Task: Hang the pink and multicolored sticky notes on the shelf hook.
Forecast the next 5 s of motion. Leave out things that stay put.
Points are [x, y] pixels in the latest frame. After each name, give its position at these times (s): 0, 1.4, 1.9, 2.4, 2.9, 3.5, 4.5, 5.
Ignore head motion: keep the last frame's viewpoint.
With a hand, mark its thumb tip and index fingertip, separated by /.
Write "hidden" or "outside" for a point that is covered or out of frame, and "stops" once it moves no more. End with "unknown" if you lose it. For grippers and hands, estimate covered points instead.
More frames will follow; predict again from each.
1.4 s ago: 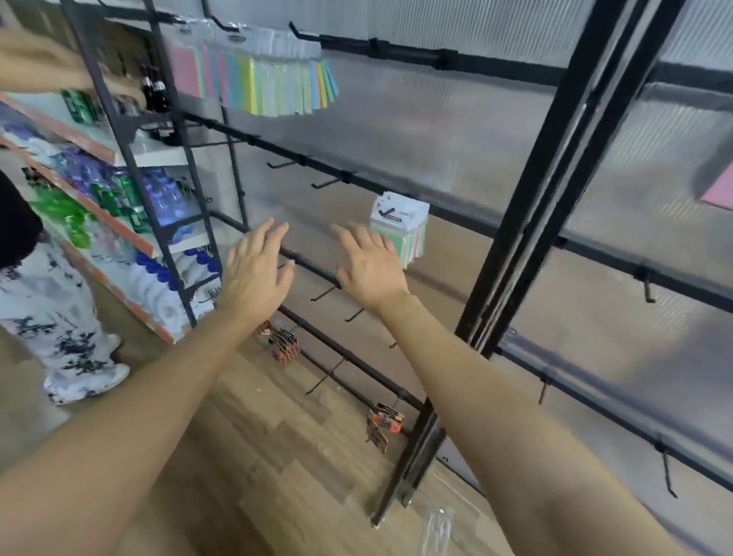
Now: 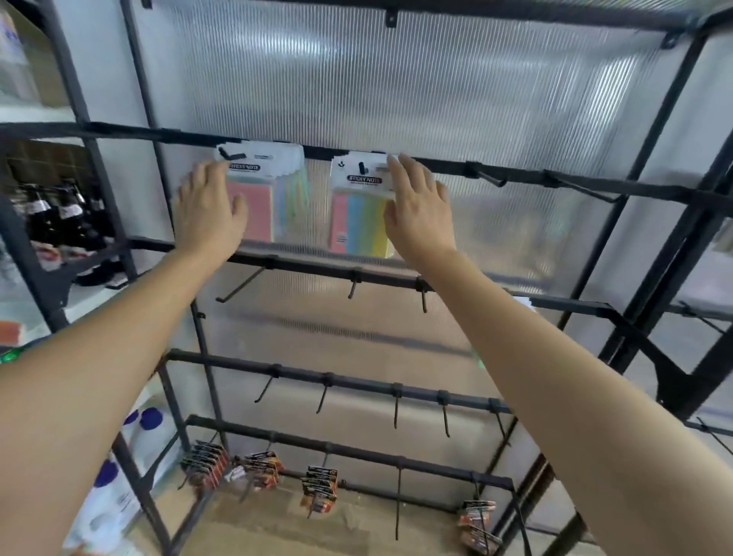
pink sticky note pack: [250, 197] [235, 198] [277, 253] [460, 366] outside outside outside outside
multicolored sticky note pack (pink, blue, green, yellow): [359, 209] [349, 209] [364, 271] [562, 416] outside outside outside outside
left hand: [233, 193]/[219, 164] [204, 138]/[208, 144] [257, 196]/[259, 201] [462, 310]/[459, 316] outside outside outside outside
right hand: [395, 198]/[394, 153] [387, 156]/[384, 162] [407, 222]/[400, 222] [637, 386]/[619, 380] outside outside outside outside

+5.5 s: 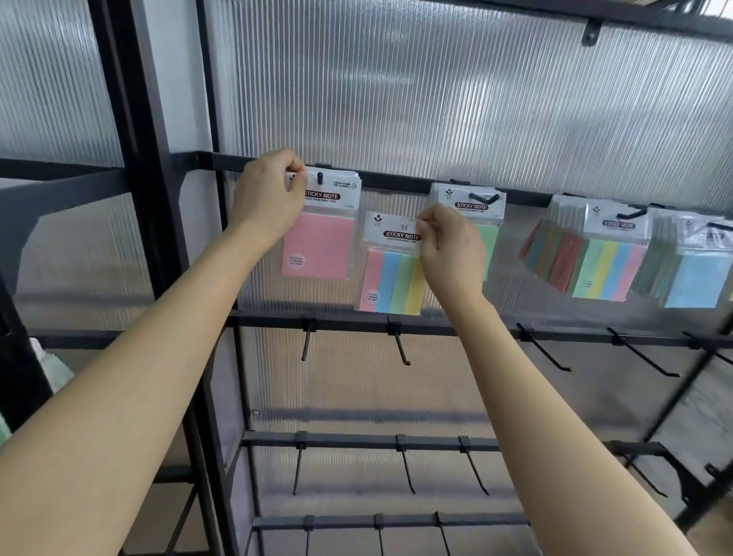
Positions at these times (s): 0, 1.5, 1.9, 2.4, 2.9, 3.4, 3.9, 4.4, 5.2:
multicolored sticky note pack (pink, blue, green, yellow): [393, 265] [498, 342] [605, 333] [618, 285] [614, 255] [614, 254] [596, 256] [609, 258] [609, 258]
left hand: [298, 169]/[304, 178] [439, 292]/[431, 242] [556, 302]/[541, 251] [574, 275]/[557, 232] [562, 234]/[548, 193] [565, 238]/[554, 197] [549, 240]/[538, 201] [554, 309]/[526, 270] outside/[217, 486]
right hand: [427, 225]/[421, 229] [550, 298]/[543, 304] [664, 286]/[649, 291] [672, 241]/[661, 250] [661, 210]/[653, 218] [654, 210]/[649, 215] [634, 210]/[630, 201] [615, 292]/[625, 241] [315, 541]/[306, 446]

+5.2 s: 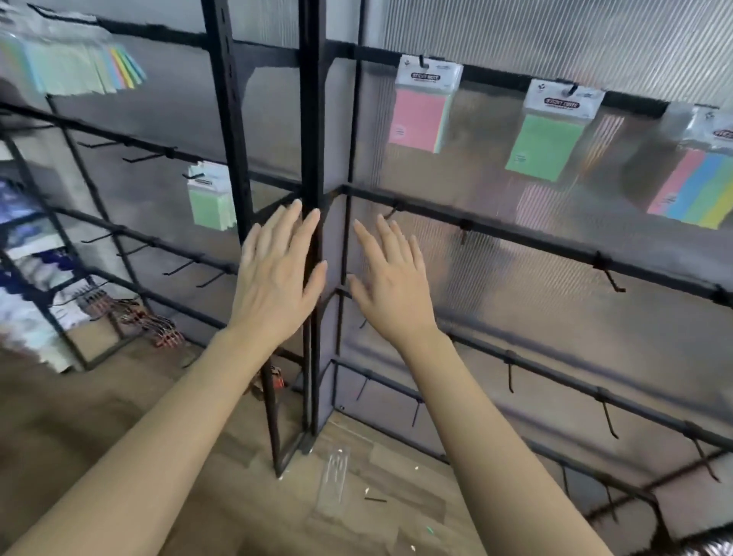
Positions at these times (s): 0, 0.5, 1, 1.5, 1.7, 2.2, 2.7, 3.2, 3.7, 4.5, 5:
pink sticky note pack: hidden hidden outside outside outside outside outside outside outside outside [19, 143]
multicolored sticky note pack (pink, yellow, green, blue): hidden hidden [16, 49] [16, 49] [16, 49] [16, 49] [16, 49] [23, 47] outside outside [40, 177]
left hand: [320, 257]/[310, 209] [175, 274]/[162, 240] [86, 202]/[74, 173] outside outside outside outside outside outside outside [34, 110]/[34, 117]
right hand: [351, 272]/[359, 220] [197, 278]/[191, 233] [129, 208]/[125, 169] [50, 155]/[50, 115] [15, 134]/[13, 93] [20, 73]/[17, 28] [24, 34]/outside [27, 16]/[38, 8] outside outside [35, 154]/[49, 156]

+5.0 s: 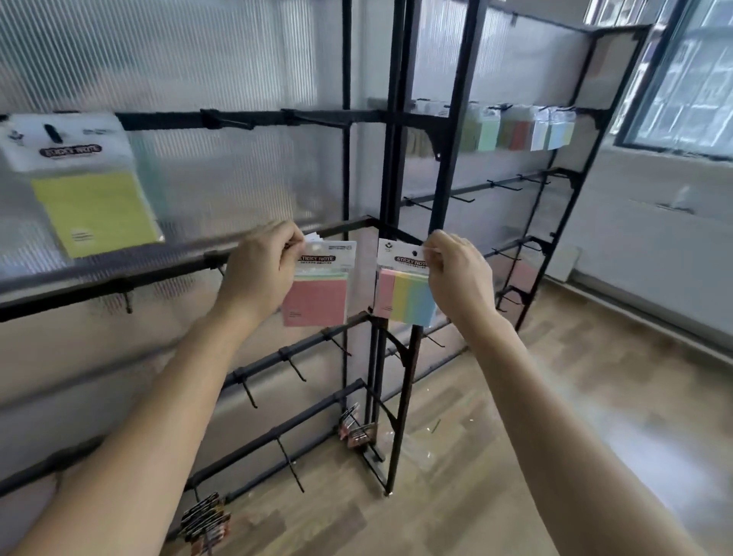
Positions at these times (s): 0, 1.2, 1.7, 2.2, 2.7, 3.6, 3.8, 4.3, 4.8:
pink sticky note pack: [318, 284] [496, 184] [469, 146] [464, 127] [456, 131] stops
multicolored sticky note pack (pink, yellow, green, blue): [405, 283] [537, 178] [495, 153] [485, 142] [483, 142] [489, 155] [502, 163] [531, 157] [540, 139]
left hand: [300, 241]/[299, 251] [488, 156]/[488, 162] [461, 118]/[458, 123] [454, 100]/[455, 107] [448, 103]/[448, 110] [453, 149]/[448, 125] [466, 155]/[458, 133] [495, 154]/[489, 132] [512, 149]/[510, 129]
right hand: [439, 250]/[426, 251] [560, 157]/[552, 157] [509, 132]/[505, 134] [493, 118]/[490, 122] [490, 118]/[488, 122] [496, 132]/[494, 136] [509, 142]/[506, 145] [540, 137]/[539, 142] [548, 117]/[545, 121]

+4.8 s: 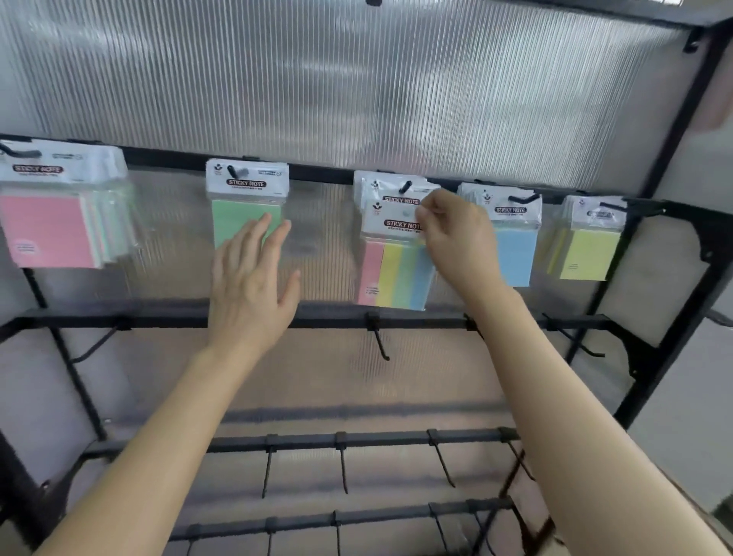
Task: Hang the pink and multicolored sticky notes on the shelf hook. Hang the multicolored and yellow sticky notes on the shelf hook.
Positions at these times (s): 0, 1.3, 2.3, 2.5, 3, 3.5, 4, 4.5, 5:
multicolored sticky note pack (pink, yellow, green, blue): [396, 259] [397, 237] stops
left hand: [289, 270]/[278, 223] [281, 296]/[264, 249] outside outside unknown
right hand: [422, 207]/[417, 217] [406, 274]/[416, 227] outside outside outside outside outside outside outside

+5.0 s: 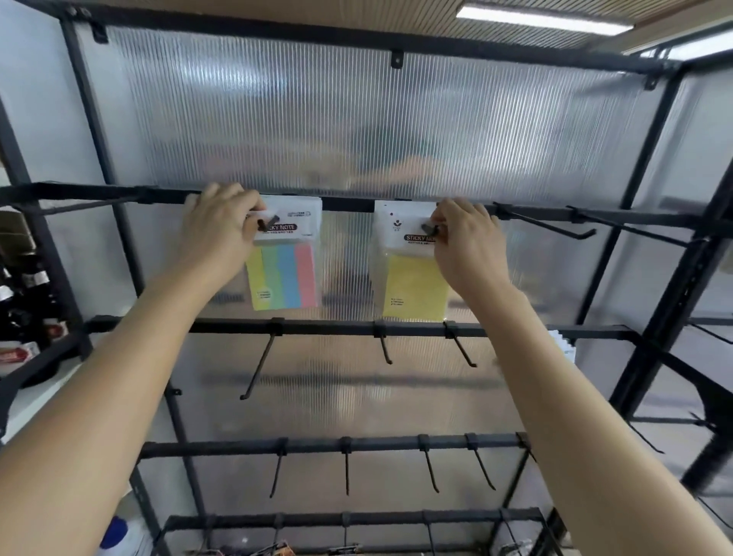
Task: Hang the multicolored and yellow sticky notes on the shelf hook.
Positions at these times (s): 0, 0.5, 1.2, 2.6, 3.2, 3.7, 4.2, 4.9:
multicolored sticky note pack (yellow, green, blue, pink): [281, 259] [264, 274] [438, 374] outside outside outside outside [716, 353]
yellow sticky note pack: [415, 266] [421, 280] [562, 393] outside outside outside outside outside
left hand: [250, 214]/[252, 210] [243, 210]/[240, 212] [425, 319]/[420, 325] outside outside outside outside [704, 332]/[704, 339]
right hand: [443, 223]/[436, 220] [466, 221]/[450, 223] [616, 351]/[601, 356] outside outside outside outside outside

